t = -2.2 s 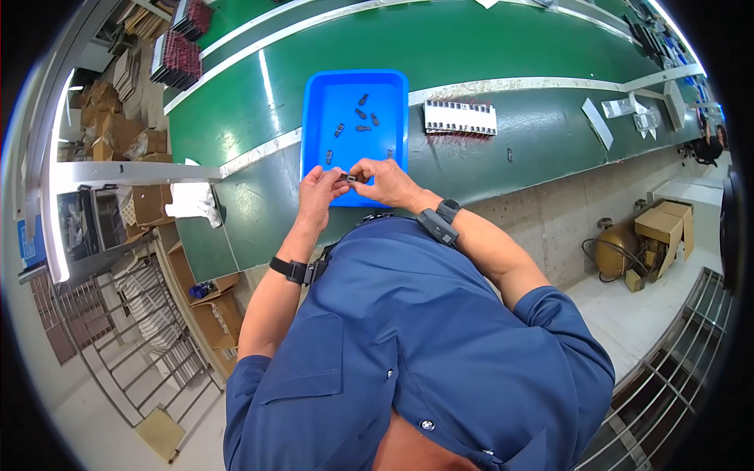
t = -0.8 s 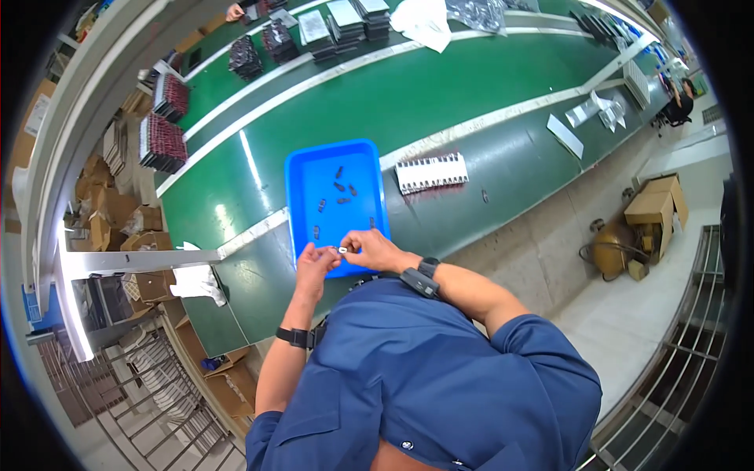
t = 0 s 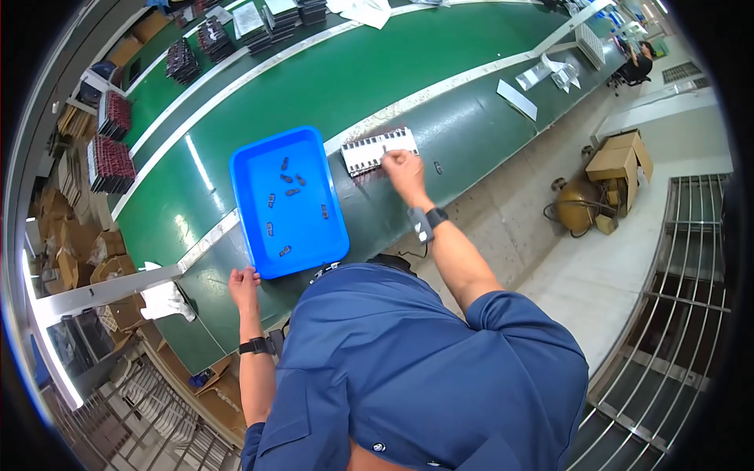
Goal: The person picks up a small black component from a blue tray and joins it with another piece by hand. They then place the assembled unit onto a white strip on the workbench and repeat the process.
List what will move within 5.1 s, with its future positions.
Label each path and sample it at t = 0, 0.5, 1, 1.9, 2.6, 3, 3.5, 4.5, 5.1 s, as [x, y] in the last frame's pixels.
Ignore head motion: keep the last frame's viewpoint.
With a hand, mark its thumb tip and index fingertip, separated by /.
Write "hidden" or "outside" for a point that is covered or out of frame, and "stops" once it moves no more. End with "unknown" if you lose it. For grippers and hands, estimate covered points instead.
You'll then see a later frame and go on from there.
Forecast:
small black oblong component: [285, 251] [285, 251] [285, 251] [285, 251] [285, 251] [285, 251] [292, 246] [308, 237] [313, 239]
tiny black-and-white square piece: [384, 150] [411, 134] stops
left hand: [249, 266]/[247, 269] [255, 264]/[253, 268] [255, 262]/[252, 268] [258, 263]/[256, 266] [256, 264]/[255, 269] [275, 250]/[270, 248] [289, 250]/[288, 244] [309, 246]/[306, 244] [310, 247]/[305, 247]
right hand: [386, 158]/[388, 158] [412, 135]/[417, 134] [409, 134]/[415, 132] [433, 143]/[435, 144] [438, 170]/[443, 169] [419, 177]/[423, 176] [345, 210]/[346, 210] [313, 228]/[315, 237] [313, 231]/[314, 238]

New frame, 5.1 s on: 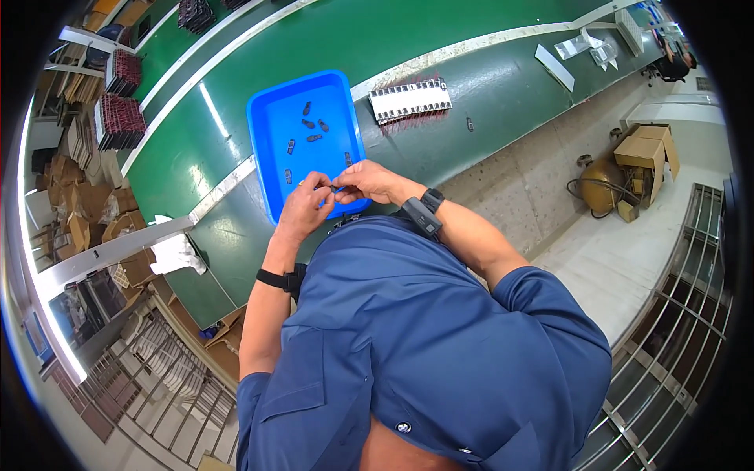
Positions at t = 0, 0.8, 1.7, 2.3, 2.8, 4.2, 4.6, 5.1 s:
small black oblong component: [333, 188] [328, 188] [312, 179] [316, 176] [317, 178] [329, 179] stops
tiny black adhesive piece: hidden hidden hidden hidden [450, 101] [336, 183] [335, 185] [330, 185]
left hand: [331, 197]/[326, 197] [325, 185]/[323, 186] [311, 174]/[307, 174] [315, 173]/[310, 173] [314, 174]/[311, 175] [313, 181]/[313, 184] [317, 183]/[320, 187] [319, 185]/[321, 187]
right hand: [335, 180]/[336, 187] [334, 177]/[336, 184] [456, 103]/[454, 97] [457, 103]/[455, 97] [455, 102]/[453, 96] [342, 178]/[342, 181] [341, 179]/[341, 182] [336, 186]/[336, 188]

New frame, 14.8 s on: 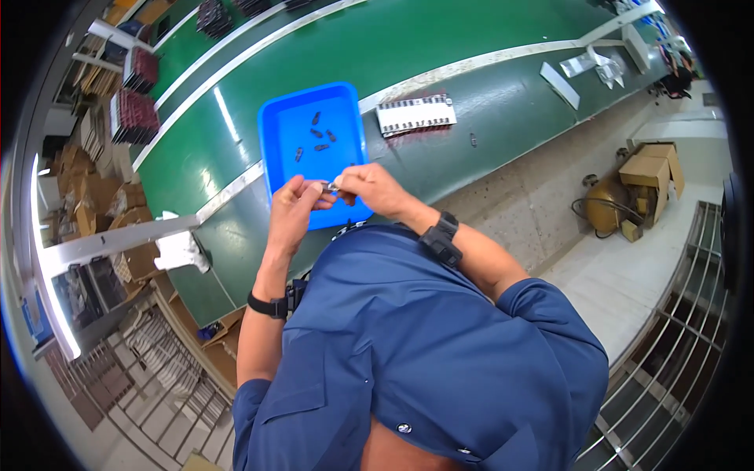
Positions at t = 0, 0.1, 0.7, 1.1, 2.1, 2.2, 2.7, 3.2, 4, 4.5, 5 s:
small black oblong component: [329, 187] [330, 188] [329, 196] [330, 197] [329, 197] [327, 195] [306, 191] [303, 193] [309, 193] [309, 185] [315, 189]
tiny black adhesive piece: [333, 187] [335, 187] [330, 195] hidden hidden hidden [313, 192] [308, 193] hidden hidden hidden
left hand: [318, 188]/[322, 189] [317, 186]/[319, 188] [320, 196]/[325, 204] [321, 197]/[326, 207] [323, 200]/[328, 211] [322, 200]/[327, 209] [308, 203]/[307, 189] [304, 204]/[303, 195] [307, 198]/[308, 190] [291, 185]/[295, 180] [299, 184]/[301, 185]
right hand: [337, 183]/[343, 199] [340, 180]/[343, 197] [337, 189]/[339, 204] [337, 197]/[340, 208] [339, 197]/[341, 206] [337, 195]/[341, 203] [320, 191]/[325, 208] [317, 192]/[324, 210] [321, 193]/[327, 208] [323, 185]/[330, 201] [327, 189]/[335, 201]

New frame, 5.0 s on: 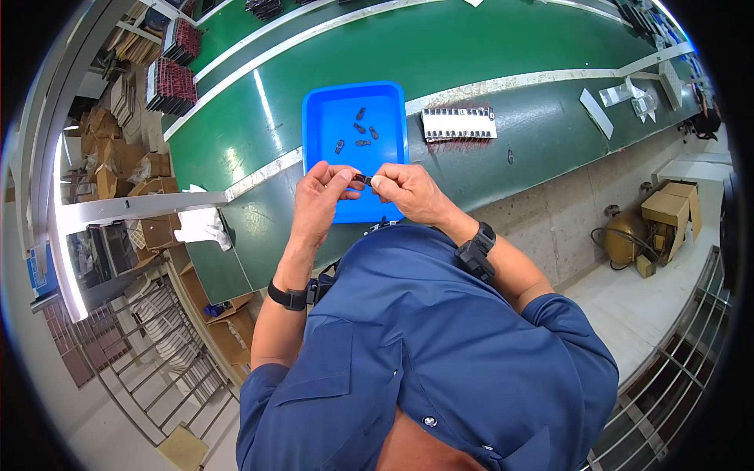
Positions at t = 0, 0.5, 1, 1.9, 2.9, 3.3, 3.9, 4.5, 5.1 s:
small black oblong component: [363, 179] [363, 179] [364, 182] [365, 203] [362, 205] [364, 205] [366, 203] [365, 198] hidden
left hand: [348, 171]/[349, 173] [355, 173]/[353, 172] [354, 173]/[353, 171] [351, 197]/[351, 198] [349, 203]/[352, 203] [350, 203]/[354, 204] [356, 199]/[361, 204] [360, 197]/[362, 197] [352, 184]/[353, 189]
right hand: [375, 180]/[380, 193] [379, 183]/[386, 189] [377, 187]/[386, 192] [376, 200]/[383, 215] [374, 202]/[382, 216] [375, 201]/[382, 216] [376, 199]/[388, 212] [377, 195]/[386, 205] [440, 150]/[435, 152]

